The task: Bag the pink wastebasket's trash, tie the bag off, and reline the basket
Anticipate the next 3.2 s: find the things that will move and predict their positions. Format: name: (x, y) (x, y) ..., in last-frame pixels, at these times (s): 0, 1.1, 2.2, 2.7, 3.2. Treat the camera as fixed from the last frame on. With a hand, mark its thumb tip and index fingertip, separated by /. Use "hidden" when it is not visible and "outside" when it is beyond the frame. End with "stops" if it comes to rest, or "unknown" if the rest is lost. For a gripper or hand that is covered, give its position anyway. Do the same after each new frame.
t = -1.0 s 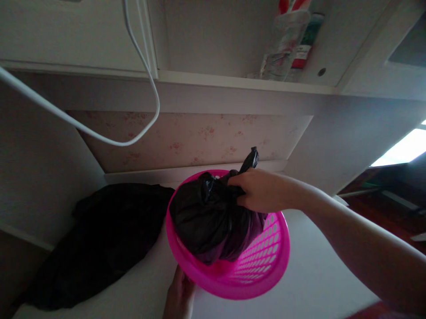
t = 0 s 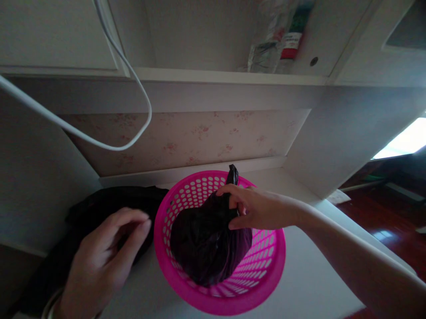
filled black trash bag: (210, 241) (216, 241) (228, 248) (218, 259) (209, 250)
left hand: (148, 224)/(145, 218) (213, 210)/(220, 195) (149, 176)/(146, 172) (149, 203)/(154, 201) (148, 214)/(160, 215)
right hand: (230, 227)/(216, 198) (234, 219)/(239, 220) (376, 310)/(327, 279) outside (289, 314)/outside

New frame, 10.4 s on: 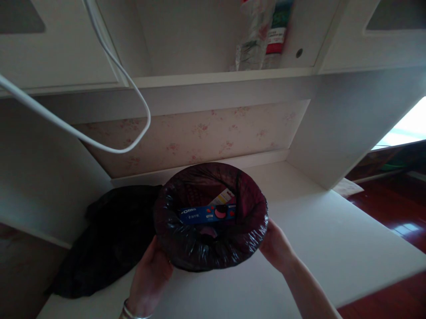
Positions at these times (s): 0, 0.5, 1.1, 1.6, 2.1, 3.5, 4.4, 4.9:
filled black trash bag: (211, 218) (207, 205) (206, 197) (206, 207) (202, 202) (197, 199) (202, 201) (200, 191)
left hand: (161, 238)/(165, 230) (164, 222)/(166, 217) (149, 200)/(152, 193) (149, 222)/(151, 198) (138, 194)/(147, 185) (136, 154)/(128, 149) (159, 171)/(158, 171) (144, 156)/(143, 155)
right hand: (257, 212)/(249, 214) (248, 192)/(243, 193) (255, 168)/(262, 174) (260, 178)/(258, 177) unknown

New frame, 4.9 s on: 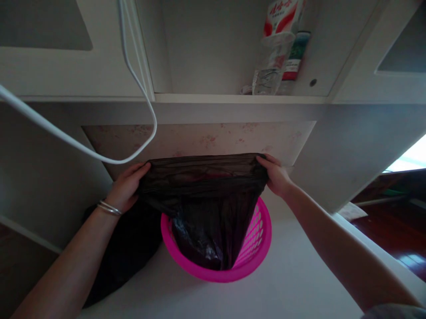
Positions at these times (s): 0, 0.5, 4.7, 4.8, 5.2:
filled black trash bag: (208, 206) (209, 219) (198, 242) (204, 244) (206, 250)
left hand: (155, 165)/(154, 164) (147, 205)/(145, 196) unknown
right hand: (254, 157)/(253, 158) (255, 200)/(243, 177) (318, 183)/(320, 177) (309, 185)/(309, 177) (296, 199)/(295, 190)

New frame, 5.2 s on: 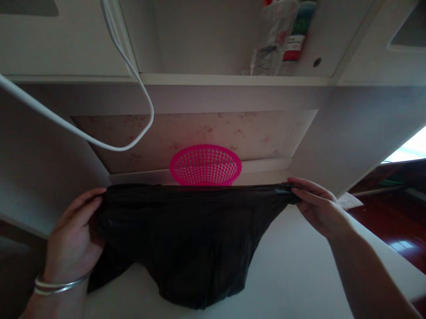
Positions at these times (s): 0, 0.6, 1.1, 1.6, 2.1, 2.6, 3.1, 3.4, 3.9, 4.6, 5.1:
filled black trash bag: (200, 239) (199, 248) (203, 272) (209, 275) (213, 274) (214, 278) (215, 281) (214, 284) (214, 283) (217, 282) (218, 281)
left hand: (102, 197)/(100, 188) (130, 194)/(136, 198) (163, 209)/(169, 208) (181, 213)/(180, 224) (177, 208)/(192, 214) (205, 212)/(206, 224) (213, 219)/(203, 219) (215, 226)/(210, 228) (226, 251)/(231, 228) (227, 266)/(235, 267) (221, 244)/(221, 252)
right hand: (294, 188)/(293, 179) (286, 201)/(283, 199) (274, 204)/(269, 209) (264, 203)/(253, 208) (262, 197)/(264, 209) (233, 231)/(222, 207) (227, 219)/(228, 213) (218, 233)/(222, 228) (218, 235)/(208, 210) (228, 225)/(219, 227) (236, 208)/(231, 210)

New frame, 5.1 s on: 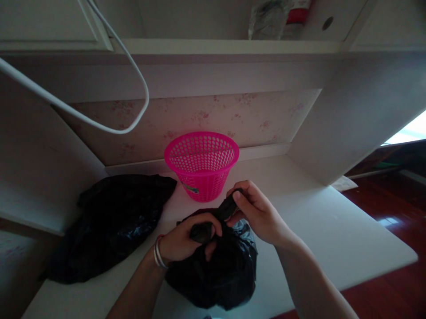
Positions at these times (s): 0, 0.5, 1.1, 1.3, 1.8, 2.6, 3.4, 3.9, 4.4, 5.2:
filled black trash bag: (214, 264) (210, 260) (217, 262) (219, 264) (225, 264) (207, 248) (253, 214) (290, 196) stops
left hand: (217, 229)/(218, 236) (211, 224)/(217, 218) (208, 240)/(235, 227) (215, 244)/(242, 234) (216, 248)/(225, 247) (173, 241)/(176, 239) (181, 250)/(183, 248) (191, 250)/(192, 252) (201, 243)/(203, 246) (204, 240)/(206, 244)
right hand: (232, 194)/(228, 196) (220, 248)/(216, 249) (236, 229)/(221, 224) (234, 229)/(225, 229) (237, 224)/(236, 216) (257, 207)/(254, 199) (294, 181)/(296, 177) (299, 175)/(298, 172) unknown

